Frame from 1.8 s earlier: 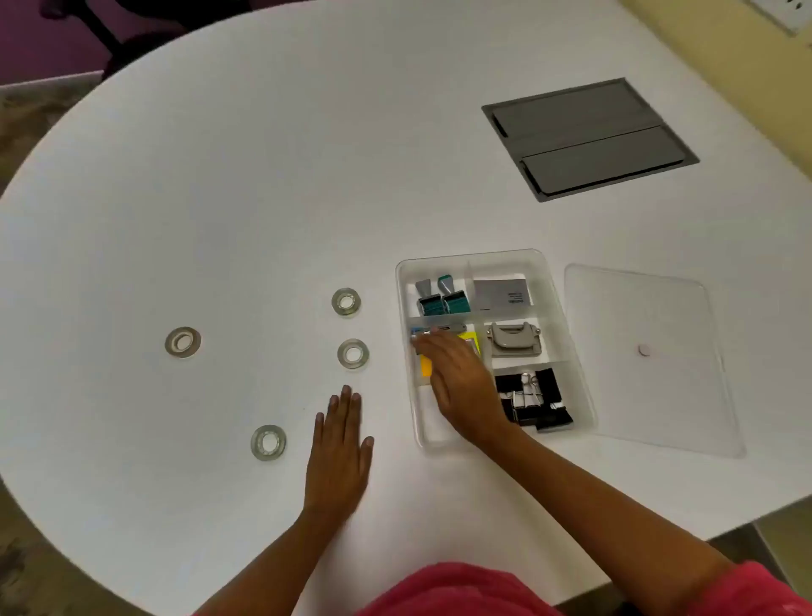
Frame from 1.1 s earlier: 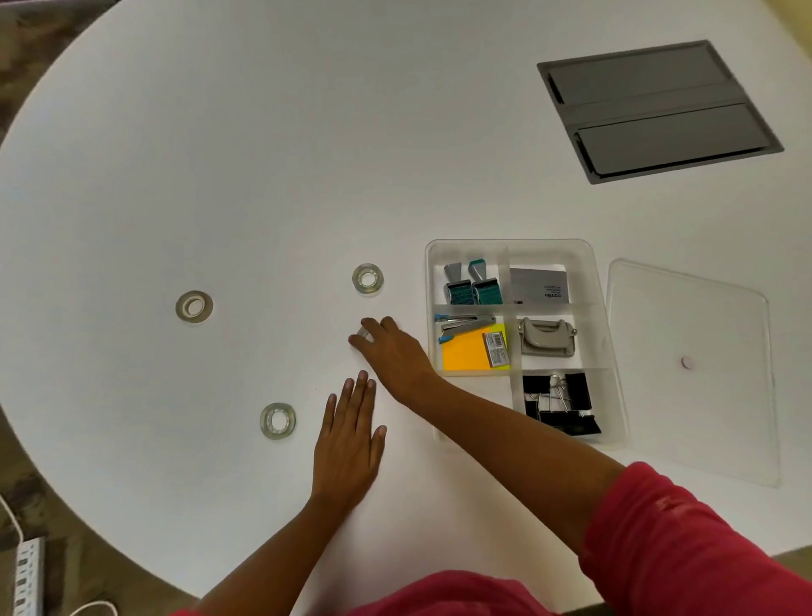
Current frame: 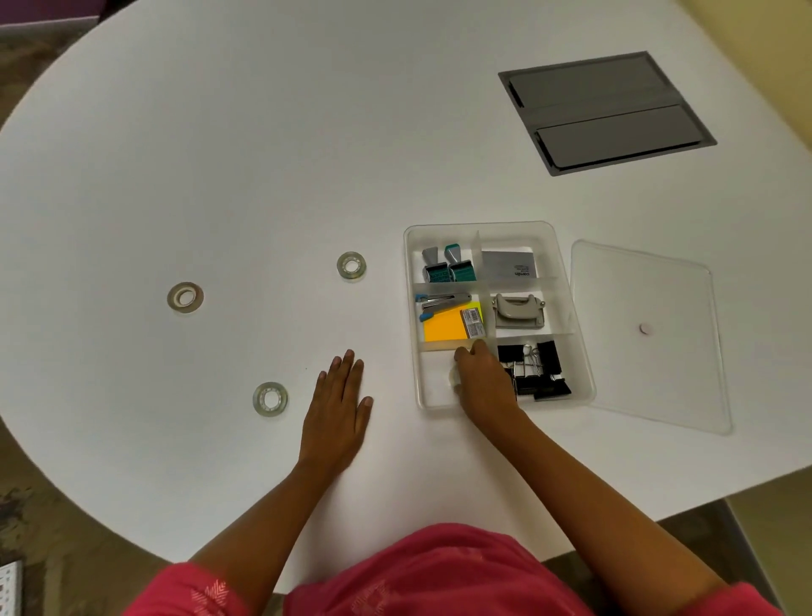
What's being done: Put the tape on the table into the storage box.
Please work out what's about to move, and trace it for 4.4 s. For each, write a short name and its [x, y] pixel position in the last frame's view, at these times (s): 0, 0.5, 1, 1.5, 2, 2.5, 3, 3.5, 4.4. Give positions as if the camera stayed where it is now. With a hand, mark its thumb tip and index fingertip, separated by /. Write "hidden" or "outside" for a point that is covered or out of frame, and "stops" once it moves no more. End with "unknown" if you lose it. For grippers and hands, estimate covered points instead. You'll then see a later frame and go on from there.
clear tape roll: [270, 399] [270, 399] [270, 399] [286, 395] [448, 366] [436, 362] [434, 363] [434, 363] hidden
tan tape roll: [185, 297] [185, 297] [185, 297] [185, 297] [185, 297] [185, 297] [189, 289] [338, 308] [463, 364]
left hand: [365, 396]/[356, 360] [269, 381]/[264, 354] [234, 394]/[213, 370] [232, 395]/[209, 369] [234, 395]/[212, 368] [247, 390]/[221, 366] [203, 306]/[184, 282] [338, 322]/[336, 296] [454, 340]/[452, 316]
right hand: [461, 381]/[461, 351] [385, 368]/[384, 345] [282, 404]/[255, 369] [297, 420]/[281, 378] [439, 385]/[448, 350] [454, 379]/[439, 354] [459, 356]/[442, 331] [515, 344]/[511, 322] [586, 365]/[591, 351]

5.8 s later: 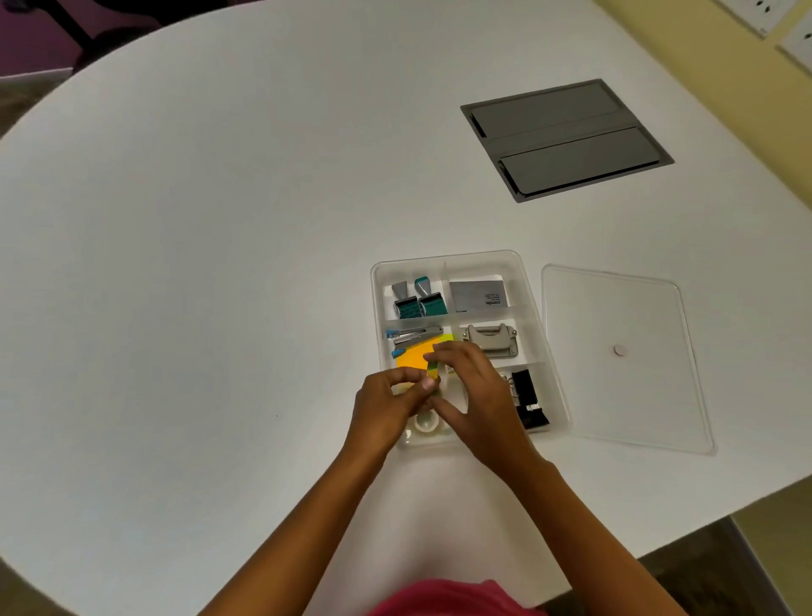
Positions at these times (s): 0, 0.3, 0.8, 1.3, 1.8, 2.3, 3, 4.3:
clear tape roll: [433, 376] [442, 405] [444, 416] [445, 412] [447, 409] [446, 407] [448, 396] hidden
left hand: [431, 376]/[434, 378] [395, 366]/[377, 355] [387, 394]/[383, 402] stops
right hand: [428, 391]/[427, 356] [438, 430]/[429, 395] [464, 453]/[443, 411] [452, 446]/[426, 391] [456, 451]/[456, 407] [455, 438]/[460, 424] [454, 425]/[461, 405] [433, 436]/[429, 420]

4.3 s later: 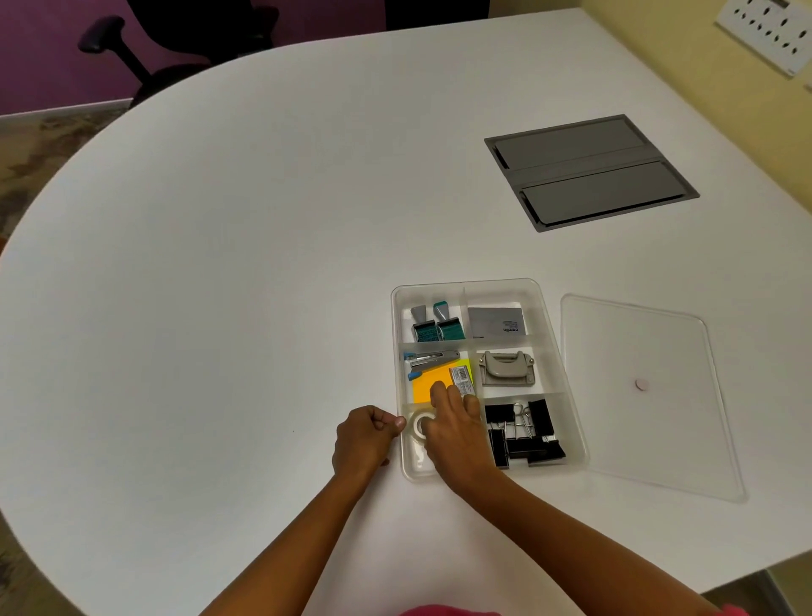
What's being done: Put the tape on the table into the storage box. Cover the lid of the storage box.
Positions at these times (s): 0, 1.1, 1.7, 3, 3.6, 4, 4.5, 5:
clear plastic lid: [644, 389] [644, 389] [644, 389] [644, 389] [644, 389] [644, 389] [656, 385] [537, 292]
left hand: [402, 414]/[395, 423] [403, 415]/[396, 424] [406, 415]/[398, 423] [401, 437]/[392, 448] [401, 454]/[396, 458] [390, 446]/[386, 448] [389, 447]/[383, 450] [392, 446]/[388, 459]
right hand: [446, 461]/[442, 445] [478, 474]/[479, 454] [436, 475]/[449, 433] [607, 481]/[591, 445] [599, 492]/[610, 465] [596, 469]/[589, 480] [629, 468]/[621, 468] [688, 461]/[703, 478]

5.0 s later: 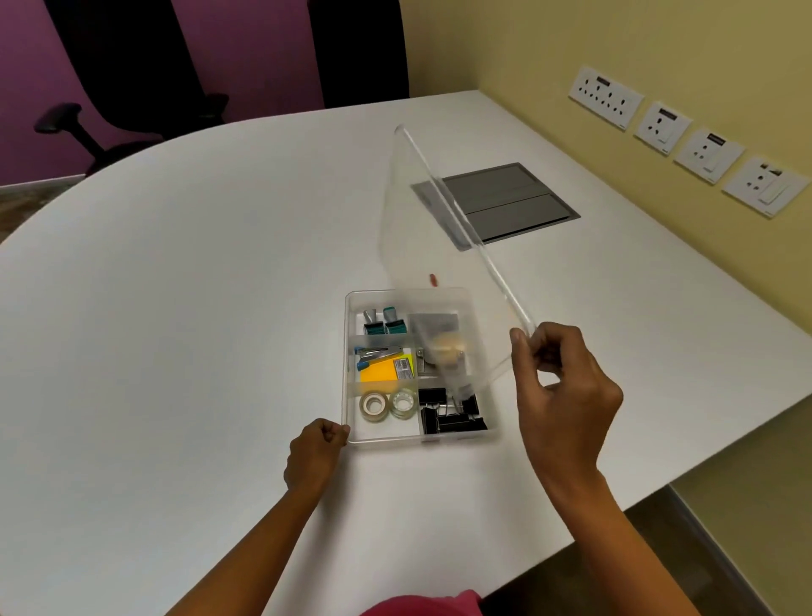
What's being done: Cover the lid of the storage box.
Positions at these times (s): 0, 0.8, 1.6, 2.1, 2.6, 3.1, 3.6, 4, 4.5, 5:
clear plastic lid: [441, 272] [418, 359] [417, 360] [418, 361] [417, 362] [420, 377] [422, 383] [422, 384] [419, 374] [418, 369]
left hand: [346, 425]/[344, 437] [333, 430]/[346, 437] [350, 430]/[350, 440] [348, 429]/[350, 442] [348, 384]/[346, 391] [350, 302]/[346, 308] [354, 289]/[348, 302] [353, 290]/[343, 298] [349, 336]/[349, 342] [347, 377]/[349, 384]
right hand: [521, 335]/[532, 344] [493, 420]/[493, 428] [489, 422]/[499, 433] [489, 422]/[499, 432] [475, 373]/[497, 383] [458, 296]/[470, 302] [457, 293]/[470, 299] [457, 295]/[468, 299] [469, 330]/[475, 335] [482, 371]/[485, 380]

